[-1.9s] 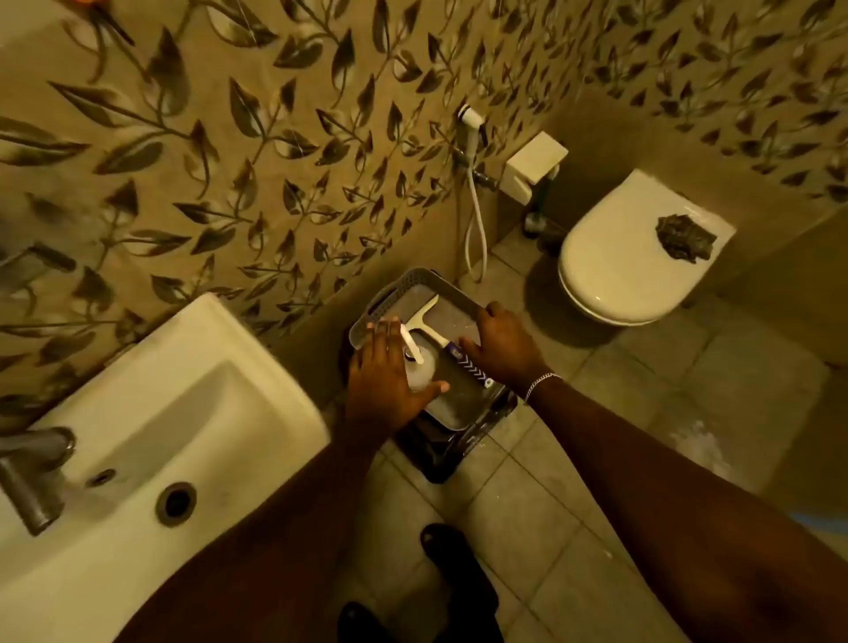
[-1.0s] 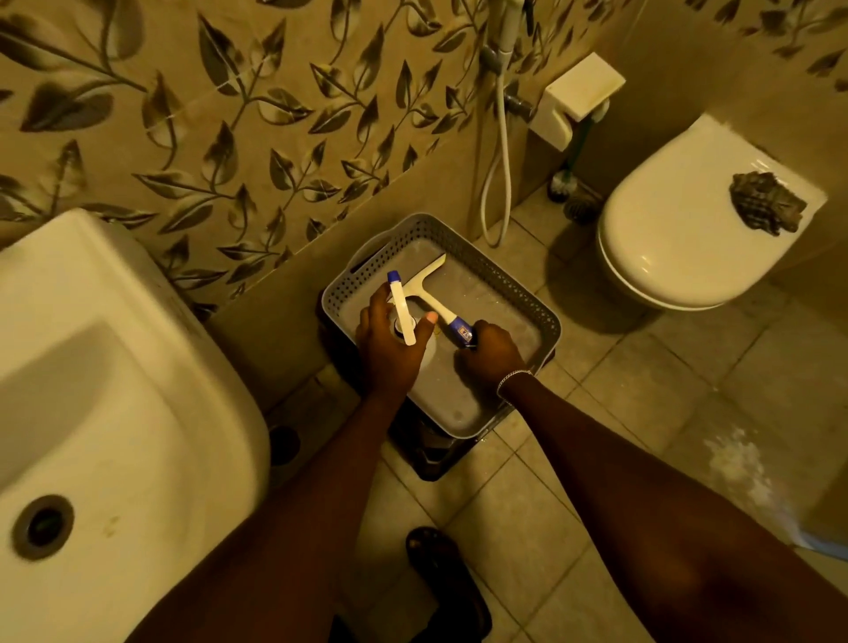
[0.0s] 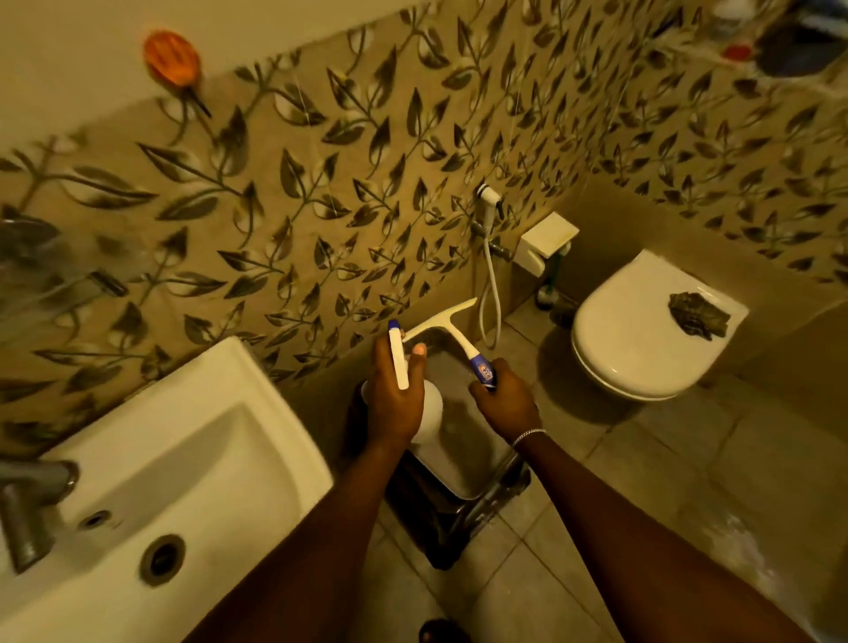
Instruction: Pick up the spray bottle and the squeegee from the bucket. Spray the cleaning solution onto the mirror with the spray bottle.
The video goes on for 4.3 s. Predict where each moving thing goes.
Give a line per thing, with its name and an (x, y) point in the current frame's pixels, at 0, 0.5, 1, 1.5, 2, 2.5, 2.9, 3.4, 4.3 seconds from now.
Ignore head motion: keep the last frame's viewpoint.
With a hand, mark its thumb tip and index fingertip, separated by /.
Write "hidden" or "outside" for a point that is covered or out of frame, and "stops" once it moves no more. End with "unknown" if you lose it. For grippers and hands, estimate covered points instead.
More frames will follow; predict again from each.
white spray bottle with blue nozzle: (415, 394) (313, 349) outside hidden hidden hidden hidden hidden hidden
white squeegee with blue handle: (465, 345) (423, 252) outside hidden hidden hidden hidden hidden hidden
left hand: (420, 347)/(400, 334) (310, 255)/(284, 237) outside unknown
right hand: (469, 381)/(480, 371) (433, 305)/(436, 317) (161, 137)/(211, 174) unknown

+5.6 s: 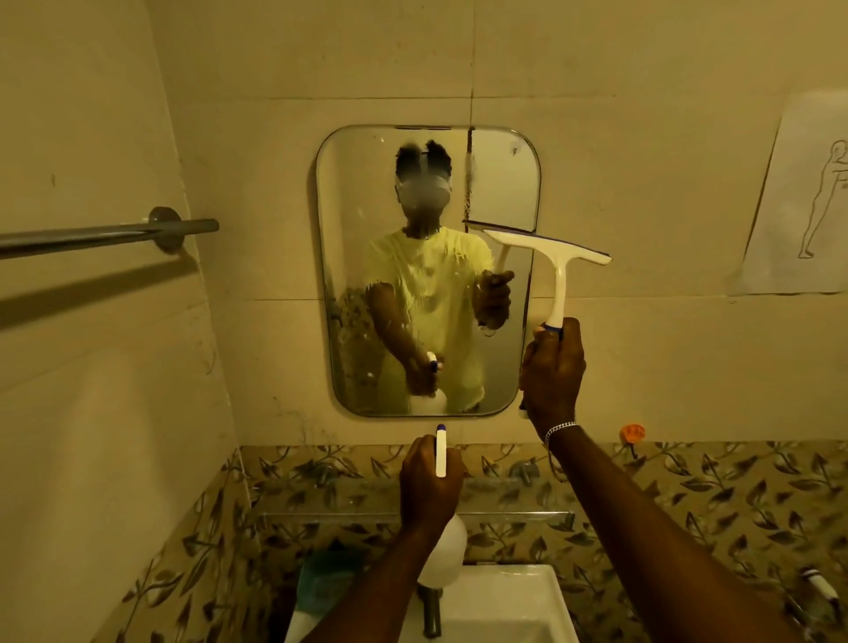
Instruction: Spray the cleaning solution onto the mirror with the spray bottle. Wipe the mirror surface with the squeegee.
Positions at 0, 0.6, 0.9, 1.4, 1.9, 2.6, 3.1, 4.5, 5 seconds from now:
white spray bottle with blue nozzle: (443, 524) (336, 493) (311, 484) (314, 476) (307, 485) (319, 496) (330, 487) (330, 501) (354, 490)
white squeegee with blue handle: (559, 288) (397, 167) (381, 160) (379, 305) (380, 417) (418, 320) (412, 152) (425, 453) (479, 279)
left hand: (451, 446)/(447, 450) (341, 417)/(340, 421) (320, 408)/(313, 405) (322, 405)/(316, 401) (316, 411)/(311, 409) (334, 421)/(329, 417) (341, 413)/(336, 410) (339, 429)/(336, 430) (365, 424)/(362, 422)
right hand: (546, 325)/(541, 332) (400, 176)/(399, 188) (376, 168)/(386, 174) (376, 325)/(378, 321) (370, 446)/(369, 446) (414, 340)/(409, 331) (413, 155)/(419, 162) (420, 466)/(418, 468) (476, 295)/(473, 300)

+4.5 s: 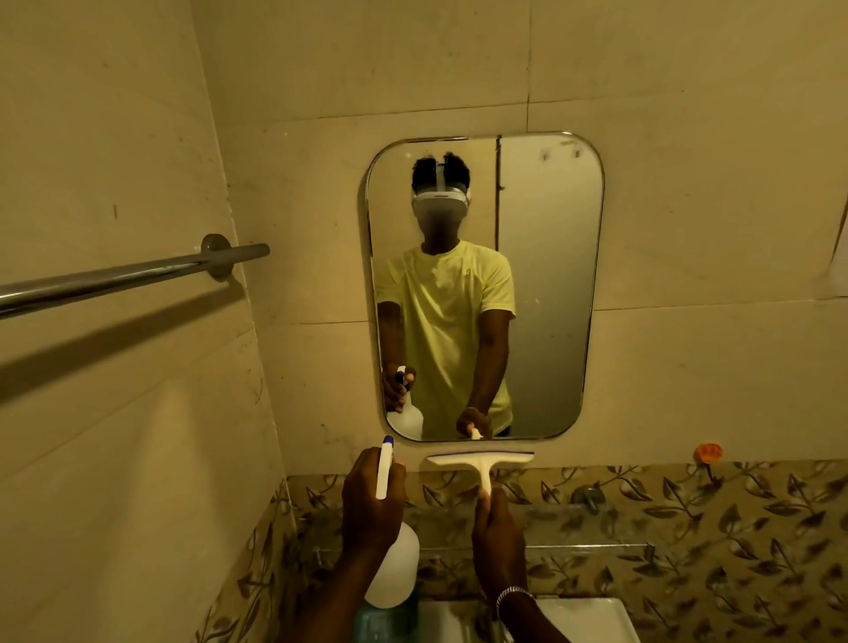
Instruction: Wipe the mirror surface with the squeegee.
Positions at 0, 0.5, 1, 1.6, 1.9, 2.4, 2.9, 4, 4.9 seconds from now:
white spray bottle with blue nozzle: (395, 540) (419, 525) (425, 520) (423, 525) (424, 529) (431, 519) (472, 471) (481, 511) (602, 584)
white squeegee with blue handle: (485, 480) (546, 294) (548, 164) (533, 393) (536, 460) (581, 321) (585, 164) (572, 477) (694, 525)
left hand: (399, 459)/(395, 459) (424, 452)/(422, 450) (429, 448)/(427, 444) (429, 450)/(424, 450) (429, 453)/(426, 458) (436, 449)/(433, 445) (480, 398)/(476, 401) (489, 435)/(484, 436) (602, 501)/(587, 480)
right hand: (481, 495)/(479, 496) (545, 311)/(539, 316) (551, 165)/(550, 183) (532, 413)/(533, 409) (534, 483)/(533, 485) (583, 337)/(576, 337) (588, 164)/(585, 174) (575, 486)/(570, 495) (698, 546)/(689, 554)

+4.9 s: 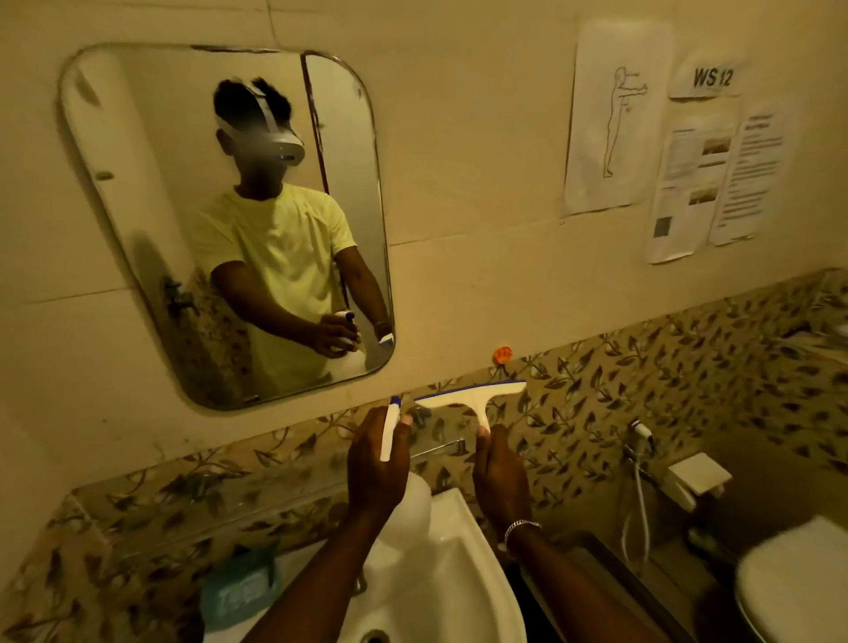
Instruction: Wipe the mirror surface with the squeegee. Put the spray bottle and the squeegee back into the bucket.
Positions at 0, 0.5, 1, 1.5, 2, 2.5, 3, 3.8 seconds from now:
white spray bottle with blue nozzle: (405, 487) (514, 498) (603, 541) (623, 595) (614, 613) (616, 616) (600, 629) (612, 630)
white squeegee with blue handle: (481, 416) (575, 447) (642, 519) (636, 596) (627, 609) (631, 615) (635, 611) (642, 615)
left hand: (399, 419)/(393, 403) (514, 432)/(510, 428) (611, 488)/(599, 488) (635, 571)/(621, 554) (624, 605)/(607, 577) (636, 614)/(616, 583) outside/(607, 630) (611, 618)/(601, 616)
right hand: (482, 431)/(481, 440) (574, 457)/(570, 462) (635, 541)/(639, 520) (642, 610)/(640, 600) (628, 614)/(628, 608) (629, 619)/(630, 609) (649, 608)/(642, 591) (654, 617)/(650, 601)

